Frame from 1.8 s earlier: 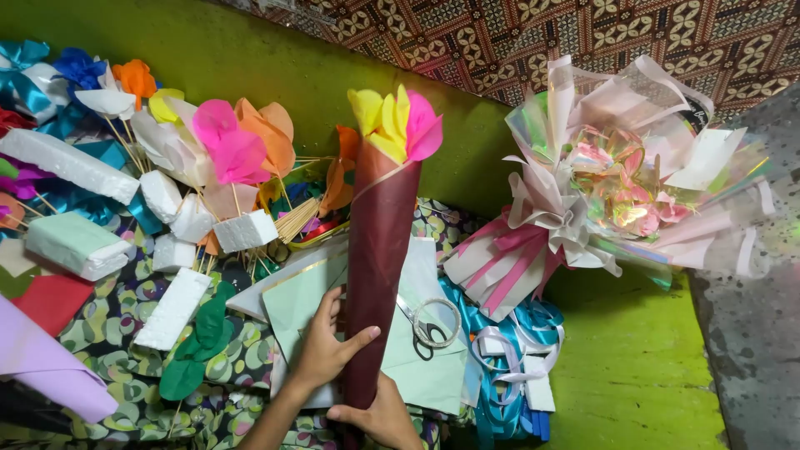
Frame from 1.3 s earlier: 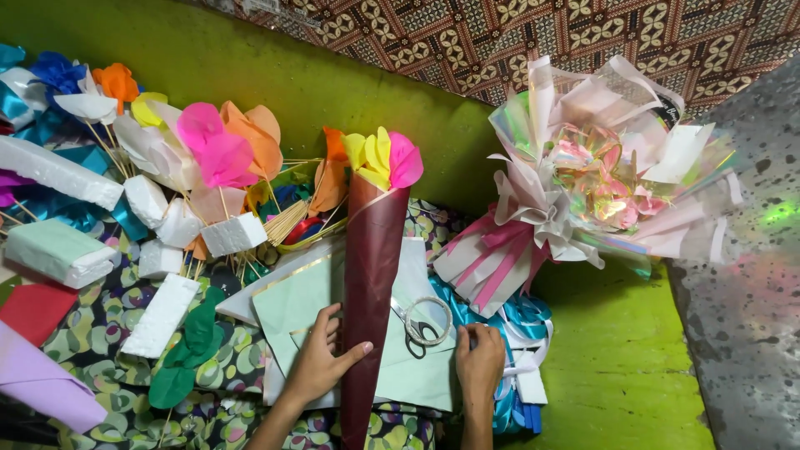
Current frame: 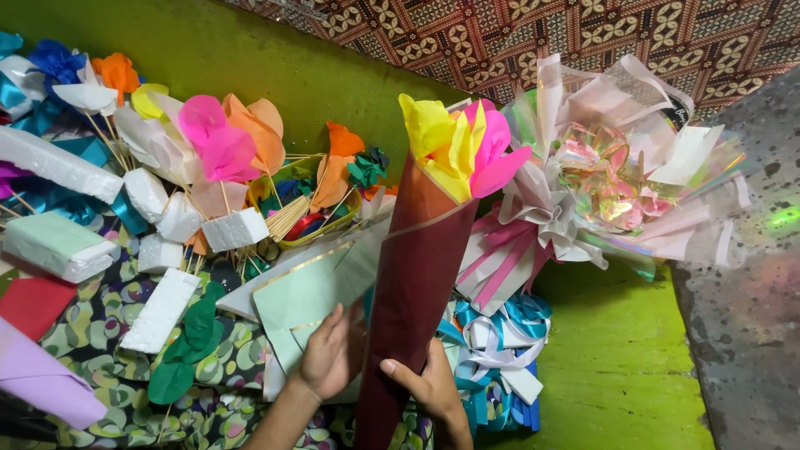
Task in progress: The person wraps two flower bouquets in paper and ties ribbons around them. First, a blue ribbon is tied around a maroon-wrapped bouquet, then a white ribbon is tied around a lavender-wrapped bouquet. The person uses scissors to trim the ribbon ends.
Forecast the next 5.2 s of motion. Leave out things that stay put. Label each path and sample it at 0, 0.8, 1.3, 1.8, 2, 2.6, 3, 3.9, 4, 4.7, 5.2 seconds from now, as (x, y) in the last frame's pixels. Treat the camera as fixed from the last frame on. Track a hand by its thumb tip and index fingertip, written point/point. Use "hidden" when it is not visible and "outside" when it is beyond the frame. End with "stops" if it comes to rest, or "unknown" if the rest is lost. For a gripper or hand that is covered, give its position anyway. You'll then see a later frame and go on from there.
blue satin ribbon: hidden (346, 314) (352, 299) (350, 292) (352, 288) (417, 254) (418, 250) (397, 271) (408, 272) (408, 274) (401, 276)
left hand: (342, 303)/(384, 291) (329, 279)/(338, 261) (340, 262)/(345, 246) (321, 254)/(328, 234) (330, 253)/(337, 235) (386, 266)/(392, 251) (399, 261)/(423, 272) (415, 284)/(410, 260) (410, 269)/(412, 260) (405, 267)/(412, 264) (389, 256)/(397, 253)
right hand: (384, 360)/(388, 342) (411, 308)/(417, 310) (438, 294)/(464, 324) (492, 310)/(478, 291) (484, 301)/(464, 300) (422, 262)/(414, 273) (420, 267)/(407, 274) (413, 261)/(403, 286) (419, 258)/(403, 282) (421, 263)/(413, 269) (428, 290)/(425, 283)

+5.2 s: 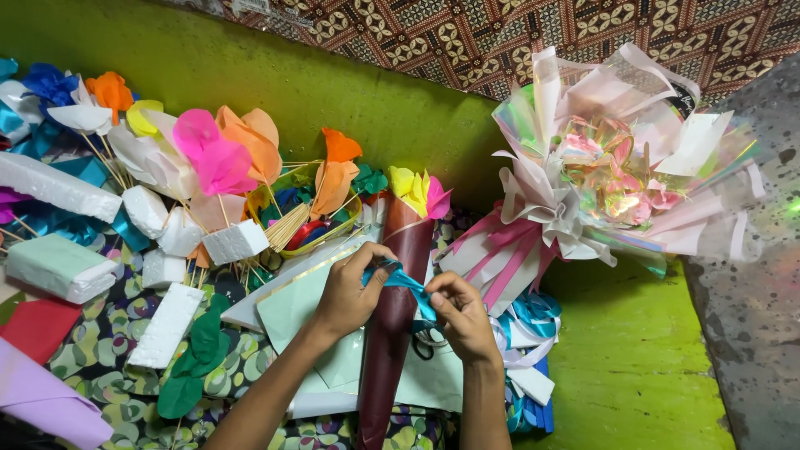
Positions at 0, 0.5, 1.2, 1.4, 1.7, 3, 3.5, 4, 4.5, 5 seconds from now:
maroon-wrapped bouquet: (394, 302) (394, 302) (394, 302) (394, 302) (394, 302) (408, 286) (406, 286) (405, 294) (398, 297) (395, 292)
blue satin ribbon: (402, 280) (406, 284) (401, 308) (404, 311) (403, 313) (401, 316) (399, 322) (395, 331) stops
left hand: (389, 261)/(396, 257) (324, 235)/(329, 232) (369, 304)/(362, 262) (394, 323)/(393, 298) (389, 300)/(382, 319) (385, 308)/(355, 328) (385, 318)/(372, 326) (361, 340)/(365, 319) (384, 338)/(381, 341) (393, 326)/(400, 324)
right hand: (431, 292)/(428, 285) (486, 283)/(477, 283) (487, 313)/(516, 302) (416, 326)/(423, 313) (420, 316)/(420, 315) (422, 318)/(439, 339) (408, 311)/(429, 331) (415, 311)/(407, 323) (404, 323)/(394, 316) (385, 333)/(385, 329)

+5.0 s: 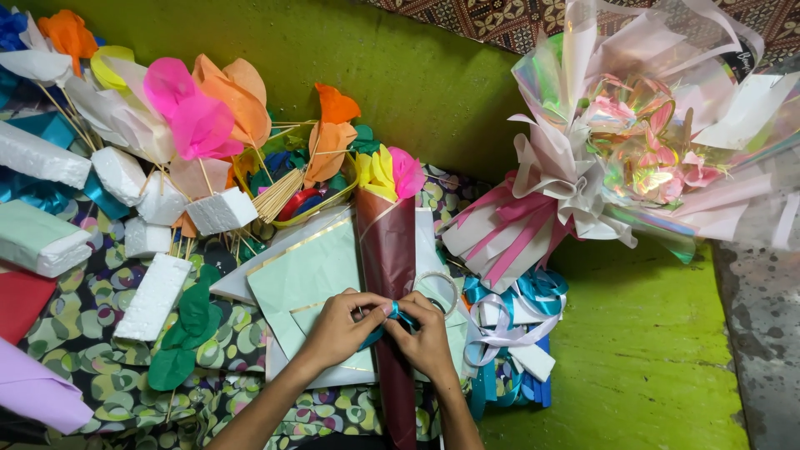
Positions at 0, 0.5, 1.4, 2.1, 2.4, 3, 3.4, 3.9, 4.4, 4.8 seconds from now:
blue satin ribbon: (392, 311) (394, 318) (401, 305) (418, 312) (405, 316) (399, 314) (401, 306) (393, 301) stops
left hand: (390, 308)/(397, 305) (389, 315)/(392, 310) (388, 299)/(392, 300) (403, 298)/(403, 301) (394, 291)/(392, 301) (400, 296)/(396, 296) (391, 288)/(390, 291) (385, 284)/(385, 291) (368, 279)/(371, 279) (378, 286)/(375, 283)
right hand: (382, 314)/(381, 310) (391, 314)/(386, 318) (401, 304)/(399, 295) (412, 298)/(411, 302) (397, 315)/(397, 307) (385, 324)/(384, 315) (397, 305)/(402, 300) (402, 304)/(408, 303) (416, 321)/(413, 322) (414, 316)/(412, 310)

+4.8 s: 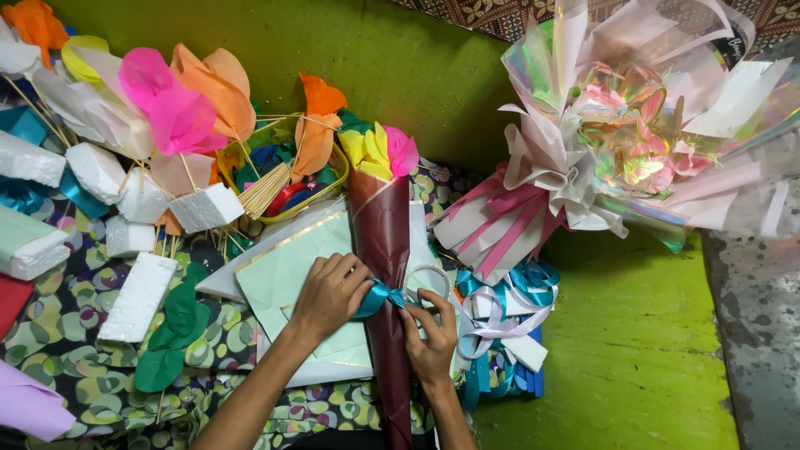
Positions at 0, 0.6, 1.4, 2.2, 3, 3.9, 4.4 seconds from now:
left hand: (369, 281)/(366, 278) (363, 280)/(359, 283) (361, 282)/(361, 283) (390, 326)/(357, 297) (362, 289)/(354, 276) (365, 285)/(364, 281) (349, 276)/(355, 276)
right hand: (406, 311)/(403, 304) (391, 331)/(391, 337) (391, 331)/(401, 339) (386, 330)/(393, 320) (395, 317)/(389, 317) (373, 279)/(384, 280) (403, 298)/(404, 305)

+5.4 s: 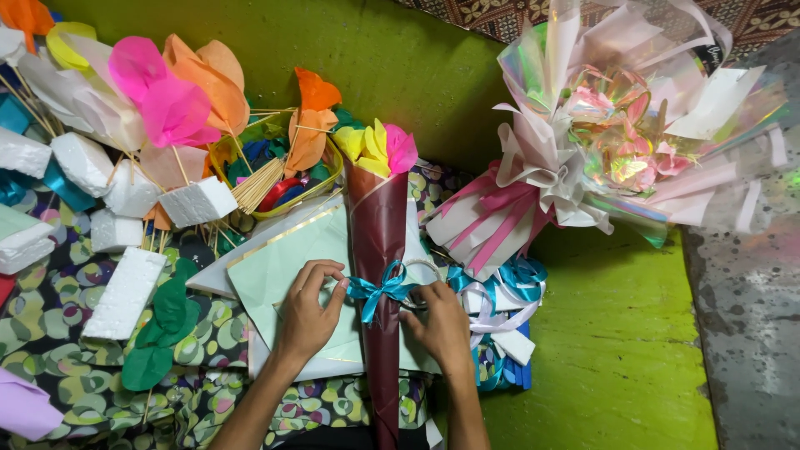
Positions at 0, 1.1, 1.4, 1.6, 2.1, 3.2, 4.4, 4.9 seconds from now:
white tape roll: (420, 279) (413, 300) (416, 302) (418, 305) (400, 310) (396, 306) (418, 307) (423, 299)
black-handled scissors: (414, 298) (414, 298) (414, 298) (414, 298) (414, 298) (441, 312) (447, 331) (478, 318)
left hand: (343, 280)/(342, 280) (407, 306)/(409, 311) (406, 310)/(395, 291) (402, 314)/(401, 296) (381, 296)/(379, 295) (411, 280)/(407, 276) (432, 277)/(427, 277) (438, 278)/(433, 274)
right hand: (401, 315)/(415, 294) (403, 332)/(406, 322) (408, 335)/(409, 325) (406, 339)/(409, 331) (395, 346)/(396, 336) (452, 329)/(459, 331) (403, 333)/(417, 332) (496, 350)/(507, 308)

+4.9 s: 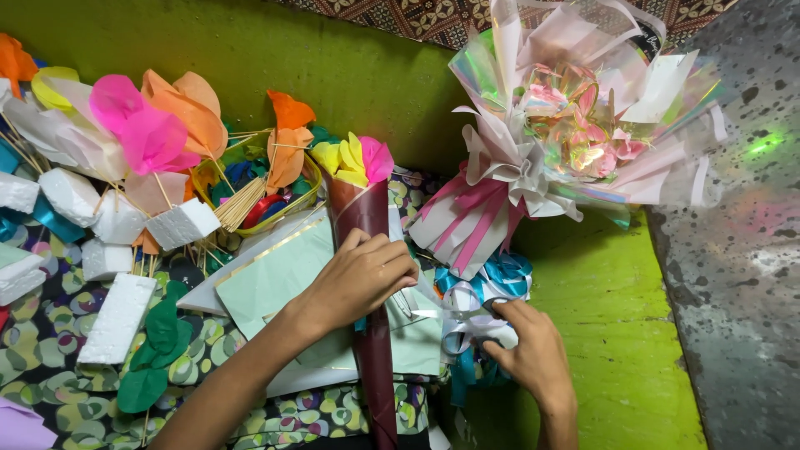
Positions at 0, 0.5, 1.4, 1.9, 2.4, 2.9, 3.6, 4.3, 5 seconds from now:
blue satin ribbon: (361, 324) (361, 324) (361, 324) (365, 294) (372, 292) (374, 291) (375, 291) (367, 294) (379, 288)
white tape roll: (402, 300) (397, 298) (391, 319) hidden hidden hidden hidden hidden hidden
left hand: (413, 277)/(409, 274) (408, 270)/(405, 267) (375, 266)/(382, 264) (370, 287)/(377, 280) (373, 291)/(354, 288) (367, 284)/(370, 275) (368, 289)/(370, 280) (342, 284)/(351, 285) (372, 279)/(348, 284)
right hand: (482, 346)/(490, 304) (477, 334)/(480, 309) (422, 306)/(428, 286) (370, 293)/(371, 291) (370, 323)/(369, 313) (377, 305)/(391, 309) (377, 307)/(374, 305) (371, 303)/(373, 308) (370, 301)/(371, 308)

